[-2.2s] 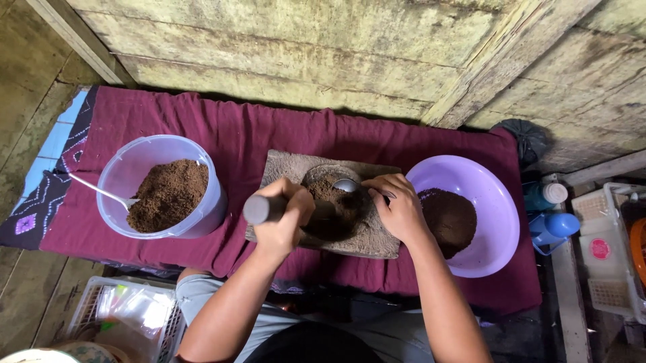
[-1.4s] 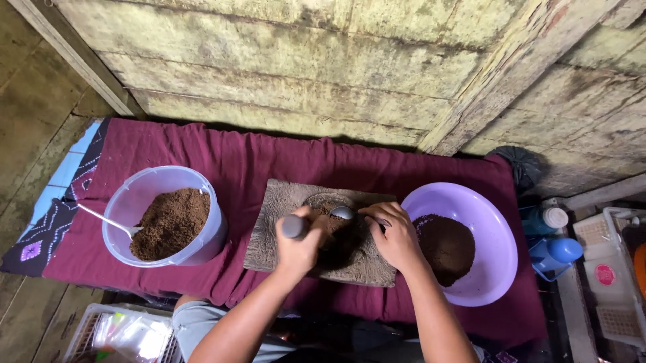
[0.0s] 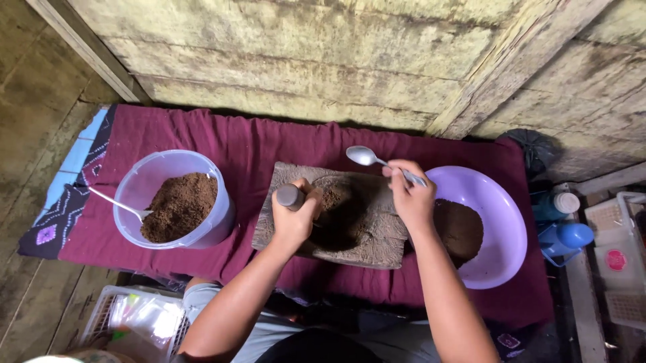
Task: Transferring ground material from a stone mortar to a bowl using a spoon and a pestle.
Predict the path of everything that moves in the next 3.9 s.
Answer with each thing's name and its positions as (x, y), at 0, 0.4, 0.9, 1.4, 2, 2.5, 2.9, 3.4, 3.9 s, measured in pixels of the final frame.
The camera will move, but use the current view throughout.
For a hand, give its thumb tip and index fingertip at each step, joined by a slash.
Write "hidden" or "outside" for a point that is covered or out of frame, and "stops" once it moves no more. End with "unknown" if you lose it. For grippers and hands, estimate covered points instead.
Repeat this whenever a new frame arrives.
dark cylindrical pestle: (305, 204) (307, 193) (316, 207) (338, 202) (297, 204) (315, 206) (332, 218) (316, 220) (326, 209)
left hand: (321, 193)/(317, 210) (319, 176)/(317, 192) (329, 198)/(327, 211) (355, 195)/(348, 205) (312, 187)/(306, 205) (342, 194)/(339, 210) (354, 212)/(338, 226) (339, 213)/(327, 231) (357, 200)/(346, 217)
right hand: (396, 172)/(389, 166) (385, 169)/(377, 166) (381, 173)/(376, 171) (380, 170)/(376, 169) (382, 172)/(377, 170) stops

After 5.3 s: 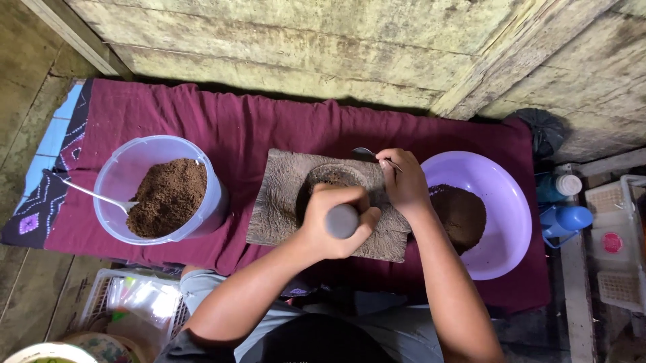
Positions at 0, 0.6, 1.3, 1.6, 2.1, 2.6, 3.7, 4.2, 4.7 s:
dark cylindrical pestle: (336, 212) (331, 197) (300, 202) (307, 178) (295, 137) (292, 140) stops
small metal spoon: (378, 157) (377, 157) (380, 159) (378, 160) (379, 158) (369, 185) (354, 195) (357, 198) (348, 197)
left hand: (373, 212)/(359, 227) (359, 183)/(351, 196) (319, 188)/(315, 205) (317, 146)/(315, 162) (291, 86)/(285, 97) (300, 95)/(295, 100) (299, 95)/(295, 100) (300, 96)/(297, 101) (301, 100)/(296, 105)
right hand: (383, 161)/(378, 159) (385, 162)/(379, 163) (382, 161)/(377, 160) (382, 161)/(376, 157) (385, 160)/(377, 156) (368, 182)/(355, 180) (356, 199)/(358, 204) (360, 189)/(359, 198) (350, 196)/(339, 197)

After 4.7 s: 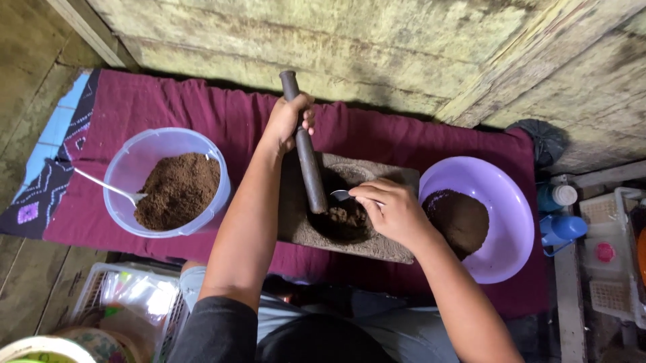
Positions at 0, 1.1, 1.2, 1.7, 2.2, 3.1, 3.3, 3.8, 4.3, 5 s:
small metal spoon: (359, 198) (369, 207) (368, 207) (370, 202) (371, 210) (348, 191) (366, 180) (369, 194) (358, 197) (372, 225)
right hand: (362, 196)/(351, 197) (375, 211)/(371, 214) (376, 210)/(372, 213) (372, 199)/(374, 211) (370, 203)/(369, 214) (345, 194)/(336, 195) (367, 176)/(359, 177) (367, 195)/(360, 191) (348, 196)/(348, 202) (368, 229)/(379, 237)

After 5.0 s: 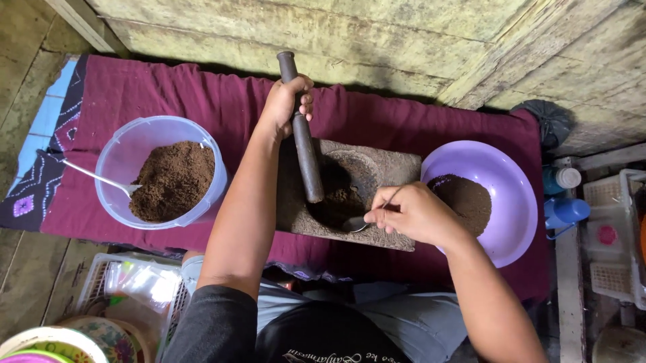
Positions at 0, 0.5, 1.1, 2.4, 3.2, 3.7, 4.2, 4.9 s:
small metal spoon: (373, 213) (359, 182) (377, 176) (366, 193) (361, 164) (358, 199) (370, 194) (361, 171)
right hand: (369, 217)/(380, 224) (358, 171)/(353, 183) (381, 173)/(373, 175) (363, 193)/(361, 200) (360, 159)/(359, 159) (361, 195)/(355, 197) (372, 189)/(366, 193) (363, 169)/(358, 167)

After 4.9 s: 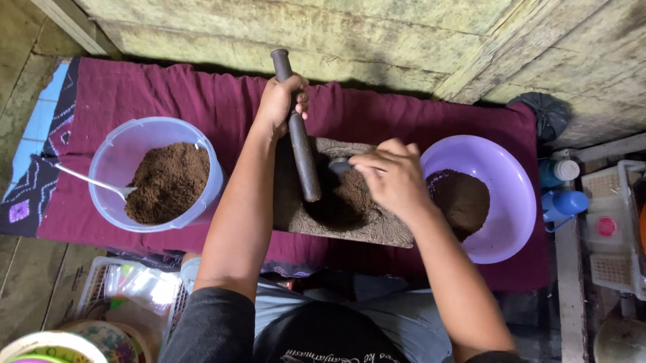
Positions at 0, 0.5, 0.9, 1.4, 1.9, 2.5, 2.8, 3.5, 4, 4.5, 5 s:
dark cylindrical pestle: (297, 125) (297, 124) (297, 123) (298, 119) (336, 180) (338, 188) (335, 198) (339, 197) (317, 189) (322, 180) (334, 191)
small metal spoon: (357, 166) (371, 165) (355, 192) (374, 168) (379, 169) (376, 165) (375, 171) (377, 167) stops
left hand: (304, 80)/(304, 83) (305, 80)/(304, 84) (305, 79)/(303, 82) (302, 75)/(303, 68) (351, 172)/(360, 168) (357, 186)/(366, 186) (349, 196)/(359, 196) (362, 190)/(371, 185) (332, 179)/(339, 175) (341, 161)/(348, 151) (353, 177)/(361, 172)
right hand: (359, 164)/(353, 162) (375, 174)/(362, 170) (356, 191)/(353, 191) (375, 167)/(368, 165) (374, 170)/(370, 165) (374, 167)/(370, 162) (374, 166)/(368, 163) (376, 165)/(370, 161) (374, 164)/(371, 161) (377, 168)/(372, 164) (383, 164)/(376, 161)

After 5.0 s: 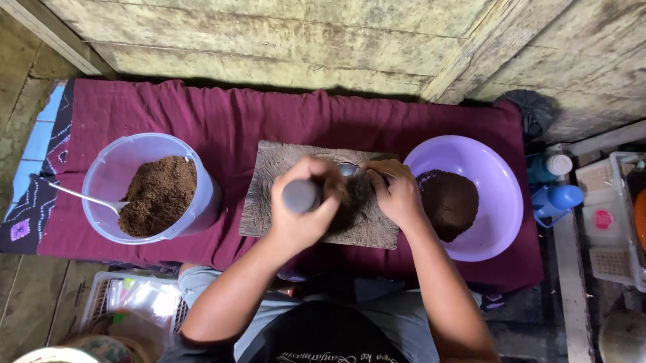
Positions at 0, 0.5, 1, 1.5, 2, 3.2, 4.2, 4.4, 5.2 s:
dark cylindrical pestle: (315, 199) (290, 212) (299, 189) (334, 191) (328, 194) (323, 196) (324, 200) (313, 206) (306, 193)
left hand: (333, 185)/(339, 180) (315, 199)/(317, 198) (316, 172)/(320, 166) (356, 184)/(361, 178) (345, 186)/(352, 179) (342, 185)/(345, 181) (340, 191)/(344, 188) (335, 198)/(341, 198) (319, 181)/(326, 177)

